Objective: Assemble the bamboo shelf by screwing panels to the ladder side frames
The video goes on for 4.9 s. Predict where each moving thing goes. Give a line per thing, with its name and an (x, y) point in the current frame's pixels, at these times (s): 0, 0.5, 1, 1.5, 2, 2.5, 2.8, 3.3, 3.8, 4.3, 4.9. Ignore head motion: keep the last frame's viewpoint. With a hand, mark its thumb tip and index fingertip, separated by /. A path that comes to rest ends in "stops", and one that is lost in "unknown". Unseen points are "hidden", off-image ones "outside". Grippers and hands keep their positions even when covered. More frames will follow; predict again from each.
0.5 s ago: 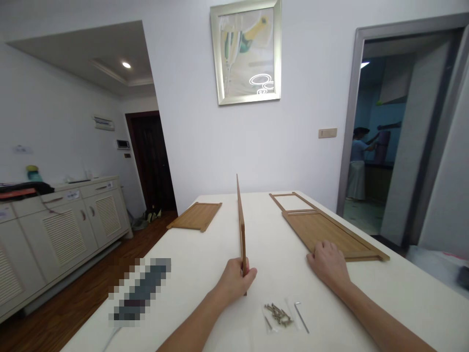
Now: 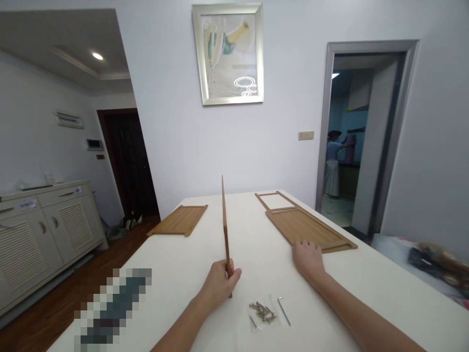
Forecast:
bamboo ladder side frame: (226, 231) (224, 230) (217, 227) (215, 225) (218, 226) (219, 227) (210, 225) (216, 228) (214, 224) stops
bamboo shelf panel: (306, 230) (298, 213) (286, 223) (275, 235) (269, 235) (269, 236) (265, 235) (262, 236) (254, 236) stops
left hand: (240, 268)/(231, 276) (234, 264)/(227, 274) (226, 262)/(217, 272) (220, 259)/(214, 269) (225, 259)/(217, 271) (223, 232)/(214, 232) (206, 232)/(204, 243) (212, 236)/(207, 256) (213, 238)/(209, 247) (213, 248)/(209, 241) (216, 246)/(212, 242)
right hand: (297, 247)/(298, 249) (313, 213)/(307, 214) (325, 189)/(318, 197) (310, 203)/(304, 210) (304, 205)/(297, 209) (305, 213)/(303, 211) (302, 232)/(299, 243) (302, 232)/(300, 243) (297, 237)/(293, 236) (298, 248)/(296, 239) (296, 249)/(293, 238)

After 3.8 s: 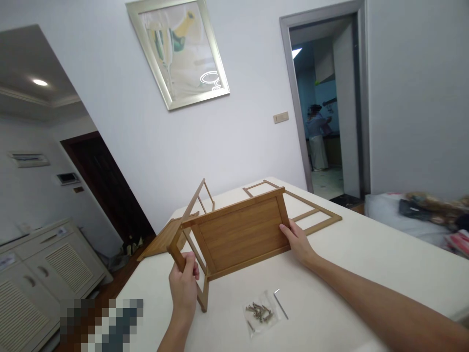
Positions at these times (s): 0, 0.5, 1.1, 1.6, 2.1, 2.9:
bamboo shelf panel: (239, 235) (242, 232) (241, 233) (242, 233) (244, 232) (248, 230)
left hand: (194, 250)/(194, 259) (198, 259)/(195, 252) (201, 256)/(198, 253) stops
right hand: (283, 224)/(279, 223) (287, 233)/(284, 226) (286, 235)/(282, 224) (286, 235)/(281, 223) (285, 234)/(280, 220) (283, 232)/(280, 220)

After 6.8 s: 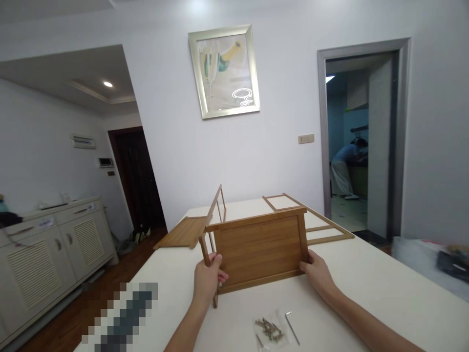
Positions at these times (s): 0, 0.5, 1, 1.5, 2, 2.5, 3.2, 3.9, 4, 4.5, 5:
bamboo shelf panel: (260, 250) (264, 248) (276, 237) (290, 247) (291, 250) (289, 251) (288, 251) (293, 251) stops
left hand: (222, 251)/(220, 254) (220, 252)/(222, 255) (223, 256)/(225, 263) (224, 257)/(226, 262) (222, 257)/(225, 264) (225, 256)/(227, 266) (226, 259)/(227, 268) (227, 258)/(227, 268) (227, 258)/(228, 269) (228, 271)/(227, 285) (229, 271)/(228, 286)
right hand: (303, 264)/(295, 251) (307, 257)/(302, 256) (317, 245)/(314, 250) (331, 252)/(331, 253) (332, 256)/(331, 256) (330, 255)/(329, 254) (324, 258)/(327, 259) (278, 275)/(273, 279) (268, 285)/(264, 289) (269, 310)/(265, 309) (267, 321)/(262, 321)

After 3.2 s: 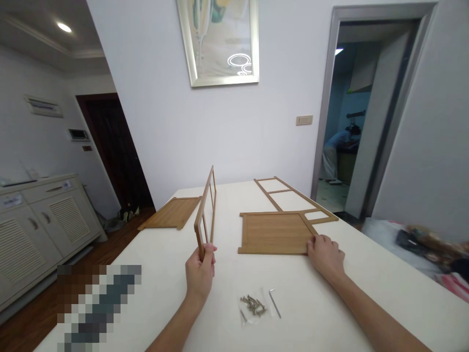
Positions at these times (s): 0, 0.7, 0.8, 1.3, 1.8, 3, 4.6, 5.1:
bamboo ladder side frame: (207, 219) (208, 218) (208, 219) (203, 225) (206, 223) (206, 221) (215, 226) (234, 225)
small metal screw: hidden hidden hidden hidden (250, 300) (211, 257) hidden hidden
left hand: (215, 243)/(215, 250) (216, 242)/(216, 251) (216, 242)/(216, 252) (216, 255)/(215, 267) (217, 255)/(216, 269) (214, 258)/(215, 260) unknown
right hand: (311, 239)/(314, 239) (267, 257)/(262, 260) (256, 266)/(253, 270) (256, 289)/(252, 288) (254, 299)/(249, 299) (213, 248)/(213, 255) (204, 300)/(207, 257) (217, 279)/(225, 262)

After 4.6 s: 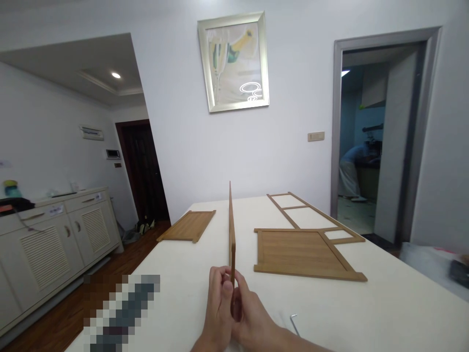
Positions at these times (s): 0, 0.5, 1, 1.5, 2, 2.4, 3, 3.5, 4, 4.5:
bamboo ladder side frame: (232, 240) (251, 239) (249, 240) (246, 240) (236, 240) (226, 239) (223, 242) (222, 243) stops
small metal screw: hidden hidden hidden hidden hidden (219, 270) (205, 247) (211, 242) (210, 239) (210, 236)
right hand: (222, 317)/(224, 271) (235, 294)/(242, 277) (242, 273)/(245, 276) (238, 279)/(241, 275) (233, 291)/(232, 286) (229, 306)/(227, 301) (228, 317)/(225, 306) (228, 313)/(225, 309) stops

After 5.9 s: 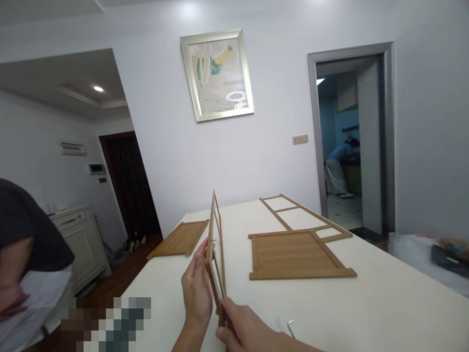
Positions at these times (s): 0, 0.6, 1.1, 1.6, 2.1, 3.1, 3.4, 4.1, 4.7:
bamboo shelf panel: (295, 255) (295, 255) (295, 255) (292, 255) (291, 255) (280, 249) (281, 247) (289, 244) (288, 247)
right hand: (223, 334)/(221, 322) (222, 333)/(219, 319) (273, 255)/(273, 254) (318, 243)/(329, 250) (323, 252)/(329, 258) (315, 238)/(318, 248) (319, 237)/(321, 243) (325, 242)/(321, 236) (329, 248)/(320, 239)

